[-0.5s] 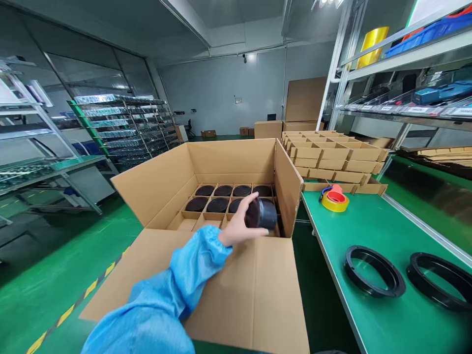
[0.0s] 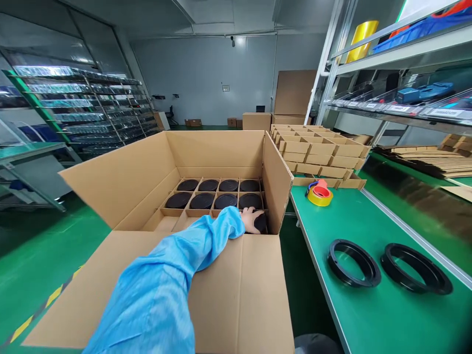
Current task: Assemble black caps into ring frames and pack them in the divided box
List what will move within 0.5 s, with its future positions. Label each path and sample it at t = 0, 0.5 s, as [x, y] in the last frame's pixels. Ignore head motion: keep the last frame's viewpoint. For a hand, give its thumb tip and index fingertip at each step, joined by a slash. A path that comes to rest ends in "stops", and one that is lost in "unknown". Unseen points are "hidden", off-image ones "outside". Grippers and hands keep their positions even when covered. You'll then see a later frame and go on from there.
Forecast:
left hand: [261, 239]/[264, 213] [262, 229]/[265, 215]

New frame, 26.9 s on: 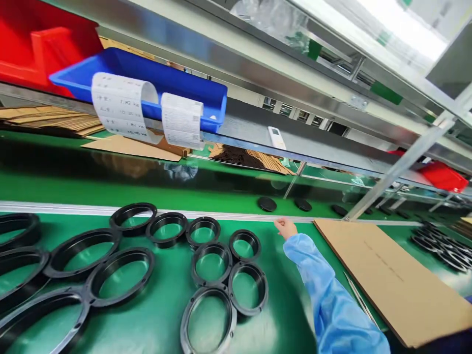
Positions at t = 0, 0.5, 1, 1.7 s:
round black cap: [267, 204] [262, 200] [261, 235] [245, 350]
right hand: [275, 221]/[276, 223] [266, 197]/[265, 200] [274, 250]/[277, 255] [279, 342]/[267, 324]

